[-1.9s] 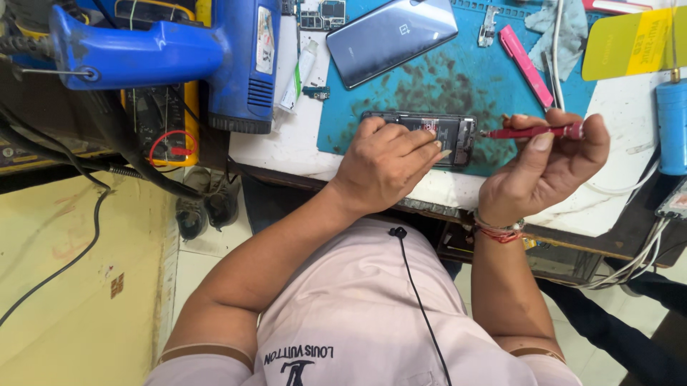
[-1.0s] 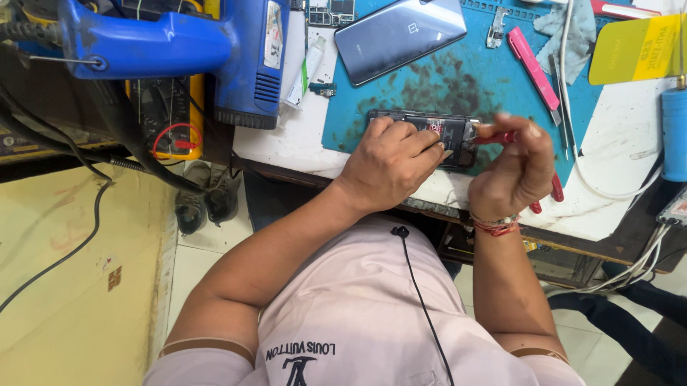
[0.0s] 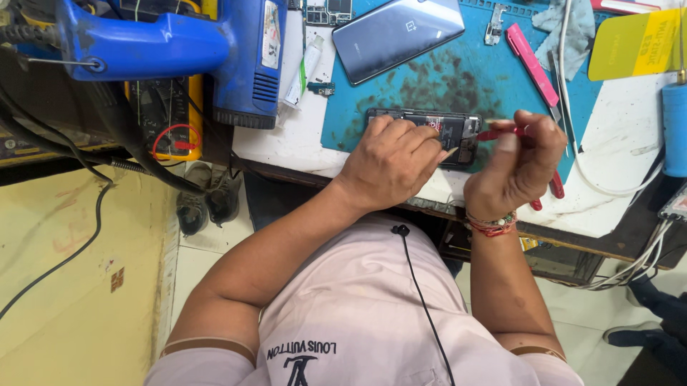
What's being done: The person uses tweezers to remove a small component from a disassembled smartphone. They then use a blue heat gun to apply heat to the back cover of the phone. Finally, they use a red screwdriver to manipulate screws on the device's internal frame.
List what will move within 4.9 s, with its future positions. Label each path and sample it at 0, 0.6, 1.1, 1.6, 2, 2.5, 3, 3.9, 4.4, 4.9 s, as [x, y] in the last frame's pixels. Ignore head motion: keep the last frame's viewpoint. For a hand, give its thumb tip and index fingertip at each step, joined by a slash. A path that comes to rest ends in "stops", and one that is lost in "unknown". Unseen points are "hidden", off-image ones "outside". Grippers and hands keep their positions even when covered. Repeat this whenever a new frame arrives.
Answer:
red precision screwdriver: [502, 132] [529, 137] [512, 119] [496, 114] [508, 102] [500, 110] [503, 113] [505, 108] [528, 112] [538, 114]
left hand: [444, 156]/[433, 147] [445, 157]/[440, 144] [442, 157]/[437, 144] [439, 159]/[438, 148] [443, 160]/[434, 148] [441, 159]/[436, 146] [440, 158]/[436, 145] [442, 158]/[439, 142] [443, 158]/[440, 142] [453, 146]/[453, 128]
right hand: [513, 137]/[547, 114] [538, 143]/[596, 129] [515, 120]/[559, 110] [508, 103]/[521, 91] [513, 103]/[539, 81] [513, 103]/[532, 83] [532, 119]/[541, 93] [521, 111]/[543, 82] [536, 109]/[586, 98] [548, 113]/[601, 104]

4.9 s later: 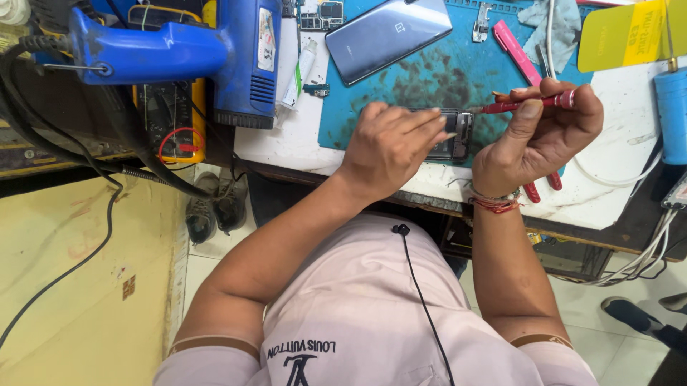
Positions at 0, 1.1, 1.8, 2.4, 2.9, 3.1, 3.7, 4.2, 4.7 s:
red precision screwdriver: [524, 104] [516, 160] [496, 146] [492, 137] [497, 131] stops
left hand: [444, 139]/[442, 120] [444, 133]/[452, 122] [444, 151]/[444, 122] [441, 148]/[443, 126] [440, 155]/[443, 128] [441, 157]/[444, 129] [442, 162]/[446, 128] [439, 166]/[443, 128] [450, 172]/[456, 120]
right hand: [533, 102]/[582, 90] [491, 152]/[514, 128] [469, 136]/[480, 122] [472, 128]/[477, 121] [468, 129]/[471, 127] stops

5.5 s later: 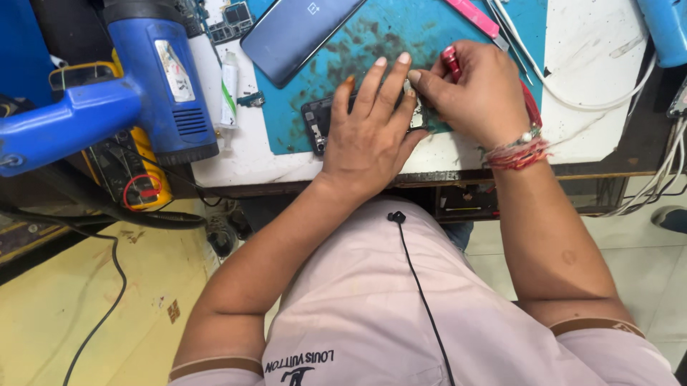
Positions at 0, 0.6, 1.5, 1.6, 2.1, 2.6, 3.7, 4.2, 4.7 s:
red precision screwdriver: [453, 65] [444, 68] [453, 53] [457, 64] [452, 2] [484, 54] [487, 82] [502, 84] [499, 78]
left hand: [422, 135]/[408, 92] [423, 142]/[411, 95] [425, 129]/[422, 106] [424, 130]/[419, 104] [436, 159]/[425, 91] [403, 90]/[390, 65] [422, 119]/[405, 78] outside unknown
right hand: [415, 75]/[440, 87] [405, 88]/[441, 90] [414, 88]/[455, 72] [423, 93]/[455, 84] [457, 2]/outside [499, 55]/[548, 20] [499, 83]/[541, 45] [514, 84]/[558, 54] [509, 79]/[551, 47]

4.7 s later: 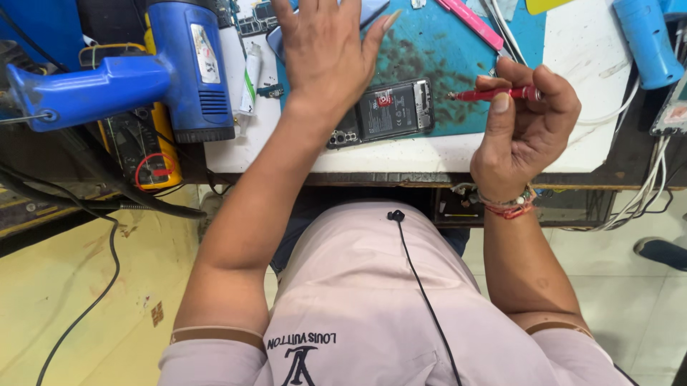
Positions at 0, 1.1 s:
red precision screwdriver: [494, 94] [443, 82]
right hand: [503, 96]/[539, 70] [457, 77]/[458, 64]

